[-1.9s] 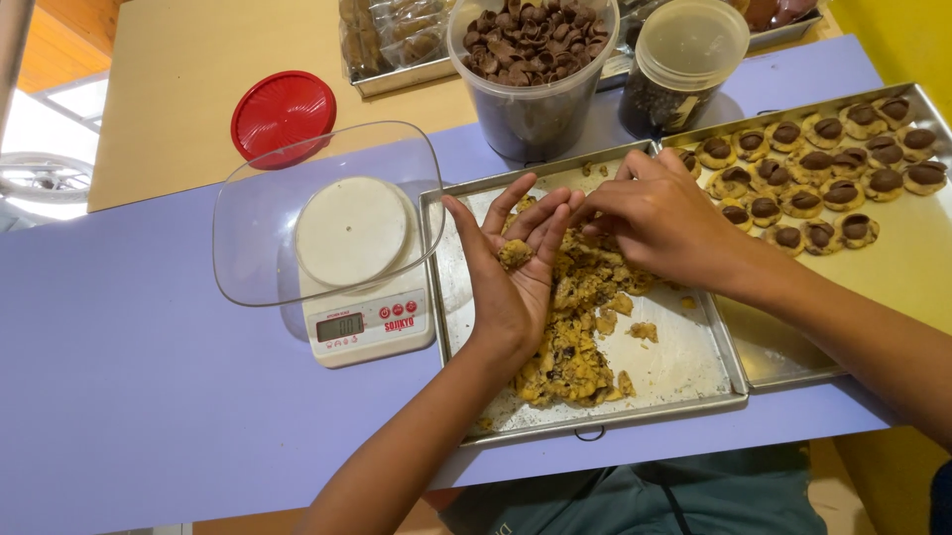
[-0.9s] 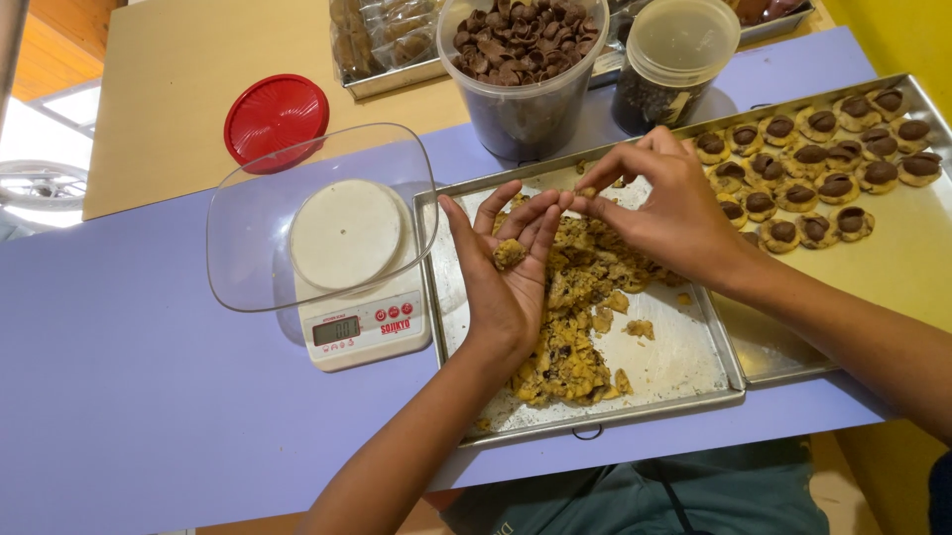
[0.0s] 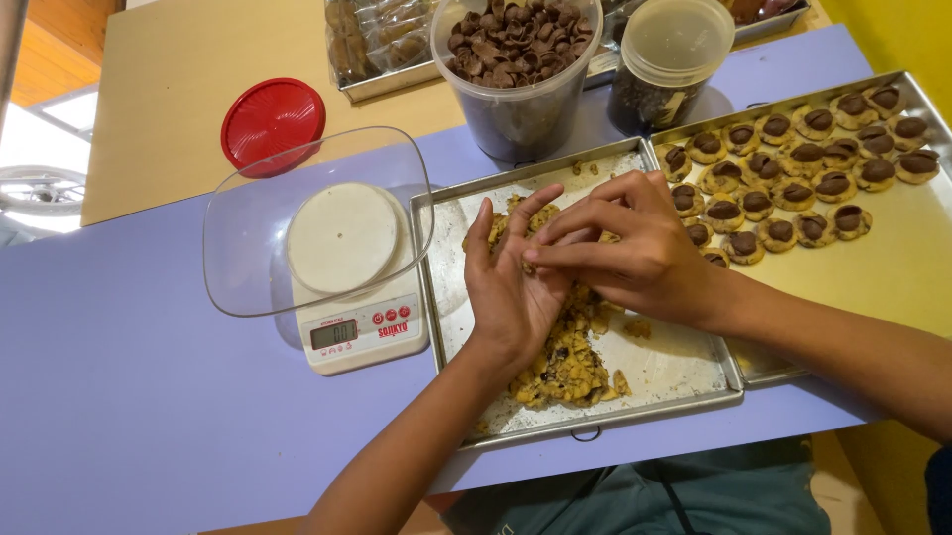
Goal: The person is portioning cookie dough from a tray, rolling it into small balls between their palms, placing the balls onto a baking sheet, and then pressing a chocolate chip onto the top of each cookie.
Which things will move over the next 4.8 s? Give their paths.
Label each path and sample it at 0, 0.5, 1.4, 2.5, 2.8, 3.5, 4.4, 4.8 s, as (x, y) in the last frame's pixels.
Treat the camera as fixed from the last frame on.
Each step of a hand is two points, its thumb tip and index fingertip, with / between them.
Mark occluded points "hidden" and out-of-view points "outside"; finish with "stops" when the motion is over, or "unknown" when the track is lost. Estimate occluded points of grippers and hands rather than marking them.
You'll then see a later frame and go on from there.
left hand: (479, 214)/(552, 196) (476, 212)/(549, 189) (451, 200)/(560, 165) (471, 197)/(590, 179) (475, 204)/(573, 203) (464, 204)/(588, 186) (469, 197)/(564, 179) (473, 192)/(566, 178)
right hand: (547, 259)/(539, 257) (536, 274)/(532, 252) (537, 353)/(513, 293) (555, 295)/(531, 244) (542, 301)/(513, 227) (539, 348)/(503, 266) unknown

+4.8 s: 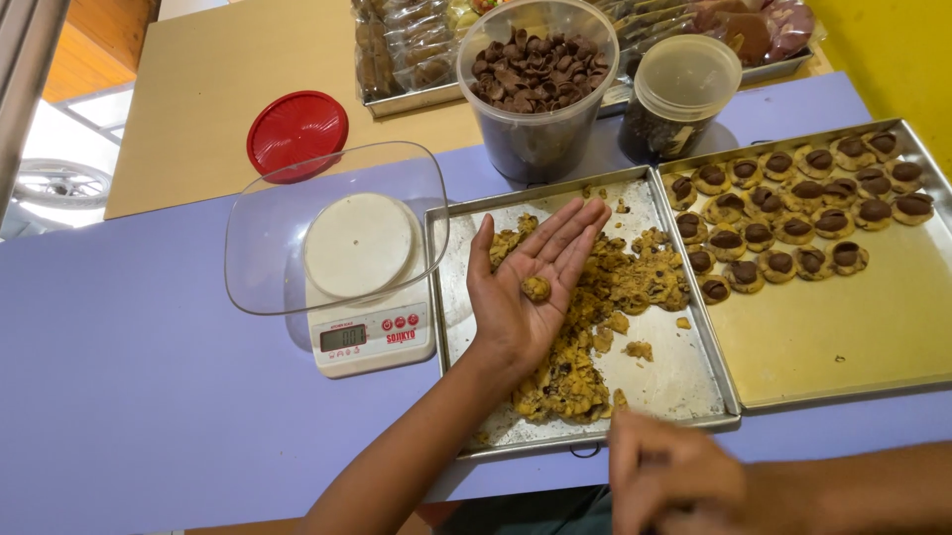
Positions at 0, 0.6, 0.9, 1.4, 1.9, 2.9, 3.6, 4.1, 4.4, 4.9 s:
small cookie dough ball: (535, 288) (536, 287) (534, 285) (532, 285) (533, 289) (531, 290) hidden hidden hidden (560, 295)
left hand: (492, 214)/(581, 205) (492, 215)/(579, 205) (489, 214)/(574, 203) (488, 214)/(572, 202) (491, 218)/(576, 205) (488, 218)/(575, 200) (506, 220)/(602, 208) (526, 224)/(618, 219) (534, 226)/(628, 229) (501, 228)/(612, 216)
right hand: (642, 506)/outside (711, 499)/(661, 521) (712, 433)/(684, 487) (664, 463)/(664, 502) (646, 436)/(640, 468) (557, 314)/(538, 281) (567, 311)/(553, 306) (574, 312)/(560, 310) (574, 317)/(568, 308) (579, 316)/(556, 274)

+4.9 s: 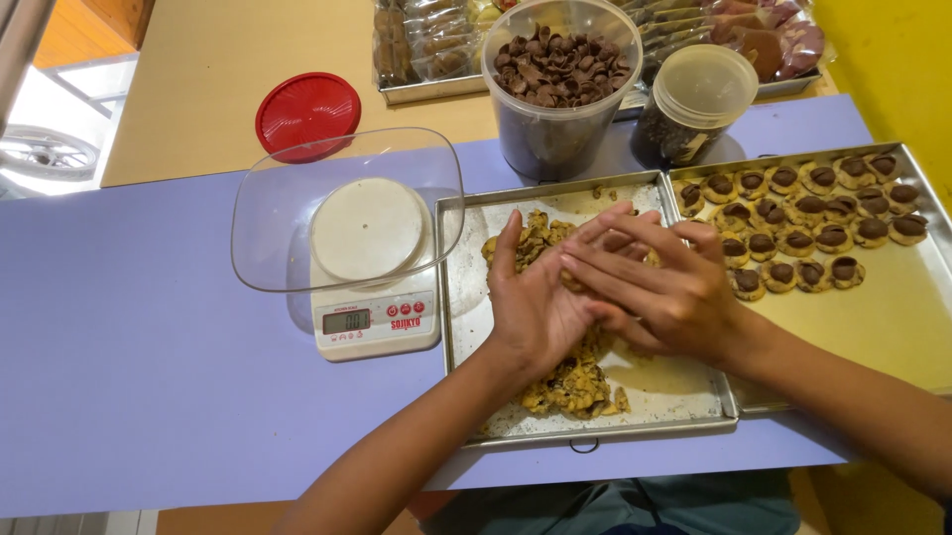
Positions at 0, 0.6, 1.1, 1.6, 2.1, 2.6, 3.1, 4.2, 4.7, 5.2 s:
left hand: (521, 210)/(628, 206) (555, 228)/(627, 211) (560, 228)/(629, 217) (573, 230)/(640, 222) (562, 225)/(630, 216) (570, 224)/(635, 216) (573, 234)/(631, 219) (552, 223)/(612, 199) (523, 223)/(565, 191) (496, 284)/(534, 180)
right hand: (589, 302)/(569, 259) (619, 303)/(582, 285) (575, 399)/(550, 340) (644, 323)/(587, 273) (572, 356)/(538, 280) (632, 354)/(579, 291) (574, 383)/(532, 291) (563, 295)/(557, 259) (530, 339)/(499, 230) (522, 387)/(454, 253)

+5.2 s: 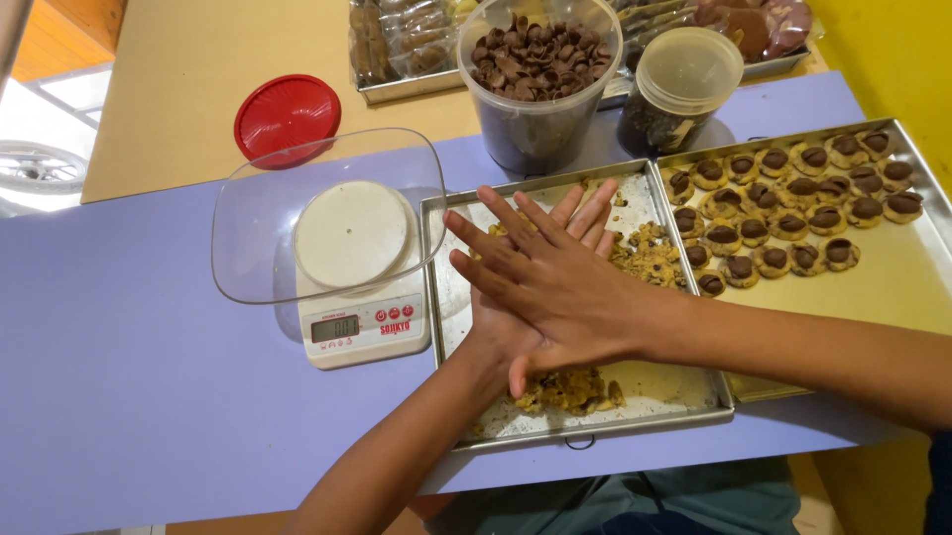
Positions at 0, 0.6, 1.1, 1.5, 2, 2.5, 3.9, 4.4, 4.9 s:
small cookie dough ball: hidden (535, 284) (557, 292) (750, 212) (891, 250) (875, 243) (835, 245) stops
left hand: (486, 294)/(523, 180) (476, 205)/(578, 212) (467, 207)/(575, 186) (471, 209)/(581, 183) (470, 209)/(579, 178) (477, 208)/(578, 178) (471, 204)/(580, 185) (470, 206)/(578, 187) (483, 209)/(578, 190)
right hand: (519, 400)/(442, 263) (540, 240)/(496, 179) (560, 300)/(560, 277) (766, 221)/(776, 187) (906, 233)/(911, 230) (866, 243)/(889, 217) unknown

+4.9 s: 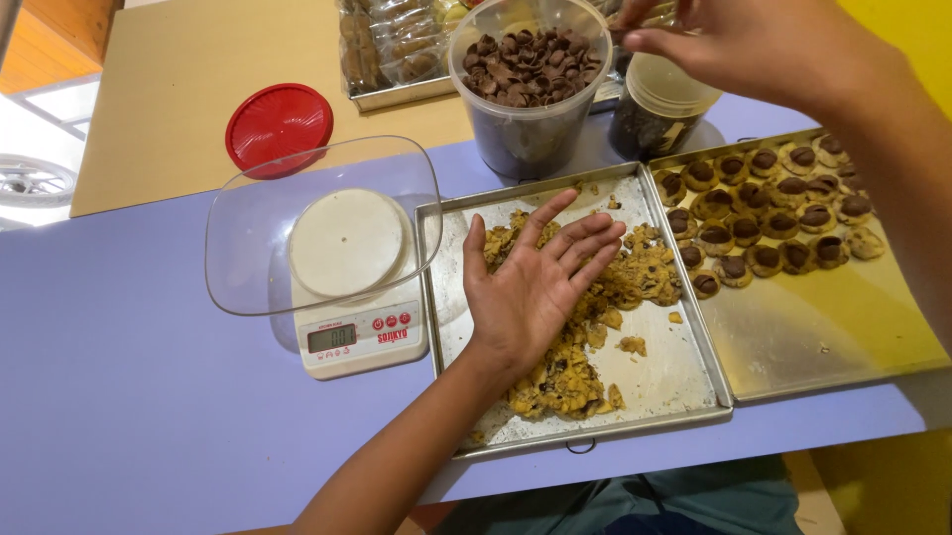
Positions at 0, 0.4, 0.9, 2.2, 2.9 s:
chocolate chip piece: (616, 36) (836, 199) (856, 230) (864, 238) (859, 241)
right hand: (652, 50)/(648, 40) (842, 206)/(842, 195) (861, 233)/(872, 224) (889, 242)/(894, 241) (872, 242)/(879, 235)

